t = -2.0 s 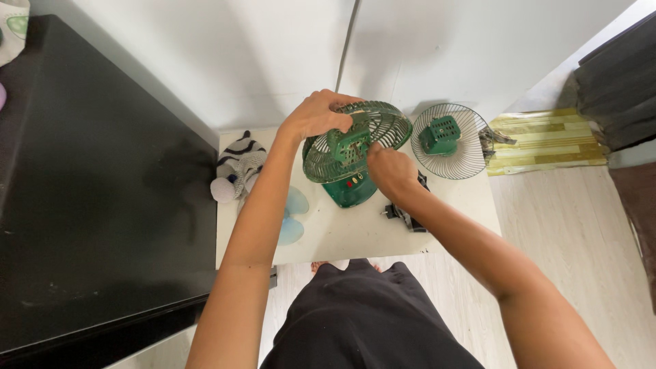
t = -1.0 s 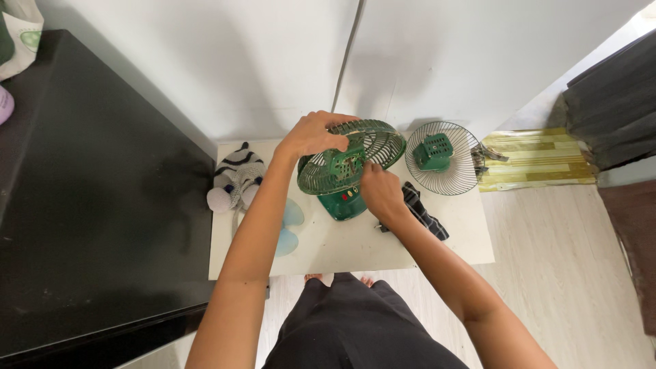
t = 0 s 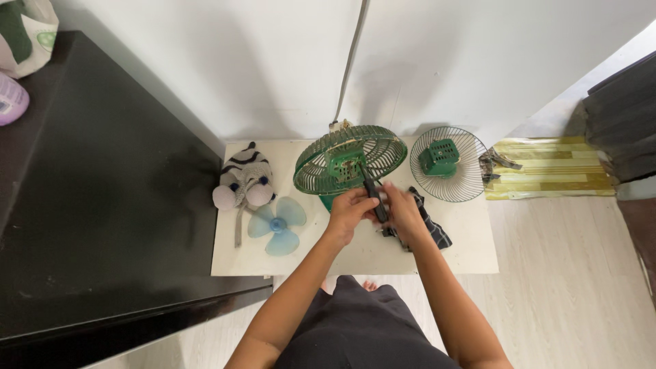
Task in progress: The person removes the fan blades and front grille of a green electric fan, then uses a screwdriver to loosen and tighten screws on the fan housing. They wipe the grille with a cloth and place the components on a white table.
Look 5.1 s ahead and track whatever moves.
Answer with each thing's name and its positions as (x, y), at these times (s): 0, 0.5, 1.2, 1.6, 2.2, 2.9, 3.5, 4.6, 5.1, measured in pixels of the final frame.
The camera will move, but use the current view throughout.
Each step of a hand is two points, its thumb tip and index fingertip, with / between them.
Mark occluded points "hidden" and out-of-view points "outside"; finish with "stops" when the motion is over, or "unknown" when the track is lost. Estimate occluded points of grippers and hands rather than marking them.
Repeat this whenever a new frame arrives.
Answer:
black-handled screwdriver: (373, 195) (375, 192) (373, 197) (379, 201) (375, 203) (378, 202) (377, 200) (377, 203) (368, 225)
left hand: (375, 201)/(374, 193) (374, 189)/(375, 187) (369, 192)/(372, 182) (371, 189)/(372, 180) (369, 184)/(368, 174) (363, 176)/(361, 172) (362, 176)/(362, 170) (358, 166)/(364, 169) (362, 188)/(367, 187)
right hand: (388, 183)/(374, 191) (380, 215)/(385, 198) (387, 209)/(394, 197) (376, 218)/(392, 200) (391, 211)/(377, 205) (389, 210)/(380, 207) (387, 208)/(383, 200) (373, 220)/(382, 209) (380, 216)/(378, 213)

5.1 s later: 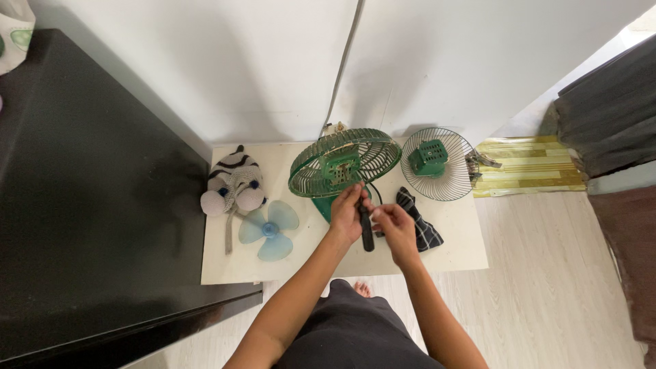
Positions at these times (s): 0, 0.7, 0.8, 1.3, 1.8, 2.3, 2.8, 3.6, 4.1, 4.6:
black-handled screwdriver: (365, 221) (337, 234) (337, 232) (345, 223) (367, 210) (368, 200) (371, 193) (361, 204) (368, 206) (368, 206)
left hand: (357, 184)/(363, 184) (333, 199)/(336, 197) (334, 197)/(338, 196) (342, 189)/(346, 186) (358, 173)/(362, 171) (356, 175)/(358, 167) (358, 172)/(359, 169) (355, 176)/(356, 169) stops
right hand: (376, 211)/(375, 209) (358, 160)/(358, 163) (357, 160)/(358, 163) (357, 161)/(357, 163) (369, 208)/(364, 198) (370, 201)/(367, 192) (365, 200)/(371, 188) (361, 206)/(361, 200) (366, 200)/(363, 195) (366, 199)/(364, 196)

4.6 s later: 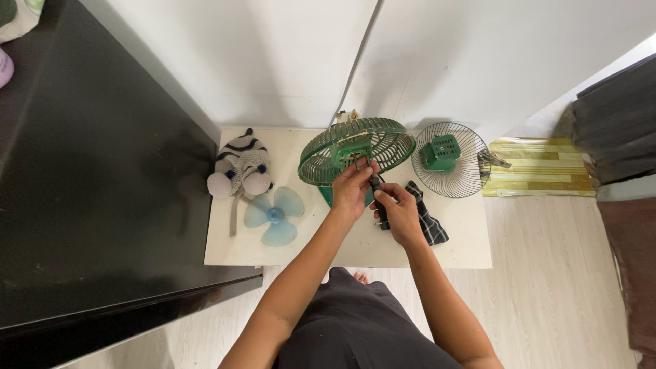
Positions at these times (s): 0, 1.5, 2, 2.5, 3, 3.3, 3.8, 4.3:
black-handled screwdriver: (378, 200) (380, 201) (374, 187) (366, 201) (355, 191) (355, 191) (357, 196) (361, 193)
left hand: (369, 171)/(368, 159) (368, 167)/(373, 164) (368, 166)/(369, 162) (356, 184)/(356, 178) (354, 133)/(355, 103) (361, 134)/(363, 118) (360, 134)/(363, 117) (364, 143)/(366, 121)
right hand: (378, 193)/(375, 190) (381, 188)/(376, 191) (365, 193)/(377, 184) (365, 210)/(369, 194) (356, 192)/(356, 181) (357, 191)/(356, 174) (359, 190)/(354, 173) (363, 176)/(344, 170)

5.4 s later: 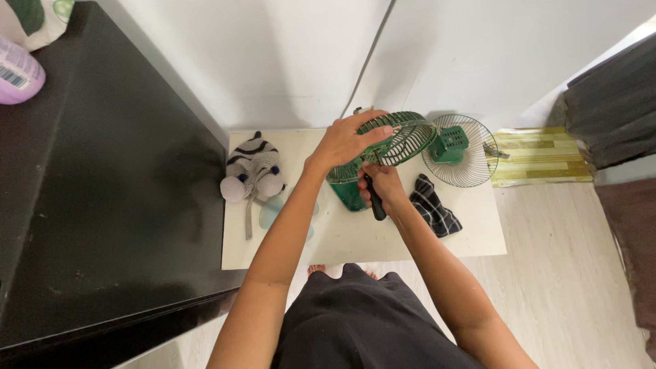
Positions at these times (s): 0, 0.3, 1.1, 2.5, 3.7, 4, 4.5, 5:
left hand: (390, 134)/(383, 117) (390, 129)/(382, 116) (391, 135)/(381, 118) (353, 177)/(343, 175) (376, 138)/(373, 112) (380, 147)/(378, 114) (381, 211)/(365, 200) (374, 194)/(383, 198)
right hand: (366, 164)/(363, 176) (363, 163)/(360, 179) (362, 168)/(365, 174) (374, 167)/(369, 171) (368, 170)/(366, 168) (374, 181)/(365, 176) (369, 179)/(375, 178) (383, 179)/(365, 184)

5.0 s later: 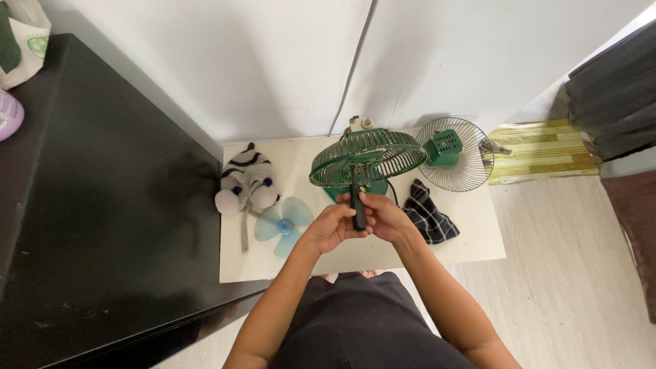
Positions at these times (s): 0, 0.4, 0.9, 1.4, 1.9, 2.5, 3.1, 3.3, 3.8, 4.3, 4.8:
left hand: (354, 209)/(365, 211) (357, 213)/(358, 203) (353, 210)/(350, 200) (351, 210)/(351, 198) (348, 208)/(349, 197) (358, 217)/(357, 206) (359, 214)/(359, 204) stops
right hand: (364, 192)/(346, 198) (362, 190)/(349, 195) (361, 189)/(347, 192) (361, 187)/(348, 190) (358, 189)/(347, 191) (352, 196)/(353, 199) (353, 194)/(356, 198) (354, 191)/(351, 195) (347, 189)/(352, 190) stops

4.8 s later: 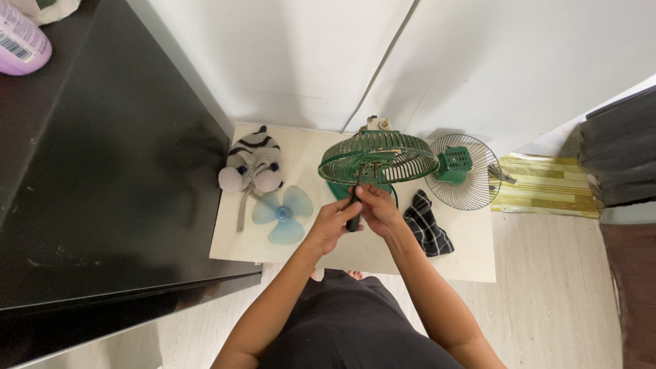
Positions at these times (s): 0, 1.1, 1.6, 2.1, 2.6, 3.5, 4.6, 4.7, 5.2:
green electric fan: (374, 165) (374, 165) (374, 165) (374, 165) (374, 165) (373, 173) (387, 209) (391, 203) (366, 170)
black-handled screwdriver: (355, 203) (354, 204) (355, 203) (357, 203) (377, 224) (375, 239) stops
left hand: (356, 205)/(361, 200) (360, 207)/(362, 200) (356, 203)/(362, 197) (356, 206)/(359, 196) (335, 194)/(334, 188) (378, 138)/(381, 127) (398, 195)/(400, 170) (394, 172)/(393, 148) (374, 132)/(377, 123)
right hand: (358, 186)/(354, 187) (356, 187)/(358, 184) (356, 187)/(356, 180) (359, 186)/(357, 179) (374, 224)/(375, 219) (395, 179)/(372, 178) (408, 205)/(394, 195) (400, 194)/(387, 187) (375, 193)/(365, 191)

